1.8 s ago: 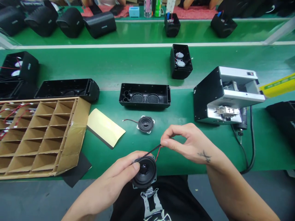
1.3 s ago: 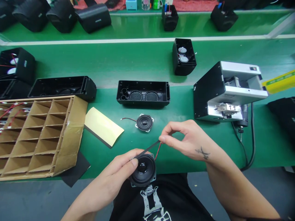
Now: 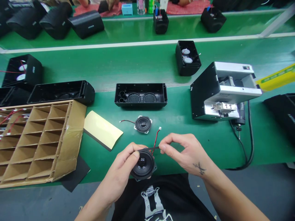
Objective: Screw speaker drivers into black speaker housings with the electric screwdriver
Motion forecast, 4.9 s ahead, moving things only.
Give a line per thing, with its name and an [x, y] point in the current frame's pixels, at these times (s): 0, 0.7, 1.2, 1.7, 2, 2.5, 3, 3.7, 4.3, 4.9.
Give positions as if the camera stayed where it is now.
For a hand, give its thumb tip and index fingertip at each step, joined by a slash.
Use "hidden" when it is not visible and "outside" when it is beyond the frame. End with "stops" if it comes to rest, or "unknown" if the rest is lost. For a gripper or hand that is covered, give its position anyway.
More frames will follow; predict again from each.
left hand: [141, 149]/[148, 152] [141, 152]/[146, 151] [142, 155]/[151, 153] [141, 153]/[148, 155] [144, 151]/[149, 154] [143, 149]/[146, 154] [139, 150]/[144, 145] [142, 157]/[143, 153] [138, 152]/[142, 150] [141, 150]/[139, 155]
right hand: [159, 145]/[161, 152] [159, 147]/[157, 148] [159, 147]/[163, 148] [160, 146]/[163, 151] [159, 147]/[161, 153] [157, 149]/[159, 154] [147, 155]/[146, 144] [147, 151]/[148, 147] [152, 142]/[154, 147] [152, 143]/[156, 146]

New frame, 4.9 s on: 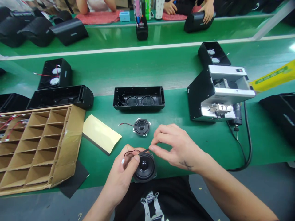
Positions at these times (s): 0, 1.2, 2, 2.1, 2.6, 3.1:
round speaker driver with red wire: [145, 166] [147, 161] [148, 157] stops
thin black foam strip: [144, 152] [148, 149] [151, 146] stops
left hand: [139, 153]/[137, 158] [145, 149]/[137, 156] [149, 146]/[139, 154] stops
right hand: [151, 146]/[154, 149] [153, 146]/[157, 150] [156, 146]/[160, 150] [156, 146]/[160, 150] [154, 145]/[159, 150] [154, 145]/[158, 150]

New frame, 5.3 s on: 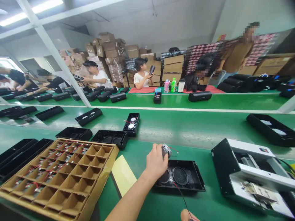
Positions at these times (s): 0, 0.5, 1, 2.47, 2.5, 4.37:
round speaker driver with red wire: hidden [210, 178] [183, 170] [183, 177] [183, 177] [216, 217]
round speaker driver with red wire: [165, 151] [156, 161] [166, 168] [165, 177] [165, 177] [192, 201]
black speaker housing: [177, 176] [177, 176] [177, 176] [173, 175] [173, 175] [190, 206]
left hand: [168, 153]/[164, 145] [157, 162]/[153, 154] [166, 170]/[162, 160] [166, 179]/[167, 172] [166, 179]/[167, 172] [189, 217]/[201, 205]

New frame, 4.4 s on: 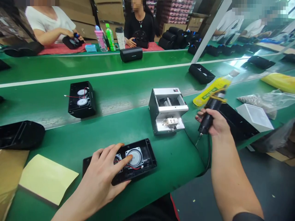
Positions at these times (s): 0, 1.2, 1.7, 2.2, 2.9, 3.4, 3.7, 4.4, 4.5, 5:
black speaker housing: [121, 164] [132, 161] [131, 160] [132, 159] [132, 160] [131, 160] [130, 160] [131, 161] [131, 161] [132, 163]
black electric screwdriver with yellow cord: [211, 112] [234, 93] [231, 103] [200, 124] [171, 111] [155, 115] [152, 119] [254, 87] [235, 90] [230, 101]
left hand: [124, 171]/[132, 157] [136, 168]/[144, 154] [137, 169]/[145, 154] [136, 168]/[144, 154] [137, 168]/[144, 154] [137, 167]/[144, 154] [135, 167]/[144, 154] [136, 167]/[146, 153] [134, 167]/[146, 153] [131, 172]/[142, 157]
right hand: [204, 107]/[204, 110] [249, 100]/[201, 91] [267, 114]/[206, 89] [233, 97]/[177, 125] [189, 115]/[159, 126] [173, 128]/[153, 136] [169, 133]/[149, 134] [276, 95]/[216, 83] [255, 94]/[204, 87] [269, 110]/[204, 86]

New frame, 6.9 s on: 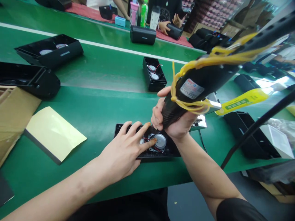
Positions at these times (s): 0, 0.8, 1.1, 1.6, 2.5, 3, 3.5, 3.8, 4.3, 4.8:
black speaker housing: [147, 142] [145, 143] [152, 143] stops
black electric screwdriver with yellow cord: [191, 89] outside outside outside [215, 81] [199, 85] [185, 96] [186, 97] hidden outside
left hand: [141, 159]/[158, 140] [140, 156]/[157, 143] [147, 155]/[164, 144] [139, 144]/[149, 134] [141, 147]/[147, 136] [141, 147]/[147, 136] [139, 145]/[147, 135] [138, 145]/[146, 135] [137, 148]/[149, 139] [134, 156]/[147, 144]

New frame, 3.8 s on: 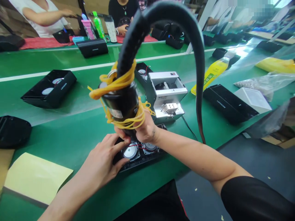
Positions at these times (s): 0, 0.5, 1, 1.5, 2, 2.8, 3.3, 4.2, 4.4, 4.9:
black speaker housing: [139, 151] [140, 148] [139, 150] [139, 150] [133, 152] [131, 151] [134, 150] [135, 152] [137, 150] [137, 148]
black electric screwdriver with yellow cord: [123, 106] [265, 20] [228, 51] [226, 53] [70, 103] [81, 106] [75, 117] hidden [246, 32] [225, 51]
left hand: [125, 155]/[131, 143] [124, 160]/[132, 146] [124, 169]/[131, 152] [120, 166]/[129, 151] [124, 167]/[130, 150] [124, 167]/[129, 149] [125, 166]/[130, 149] [121, 167]/[128, 151] [122, 166]/[128, 150] [144, 160]/[149, 142]

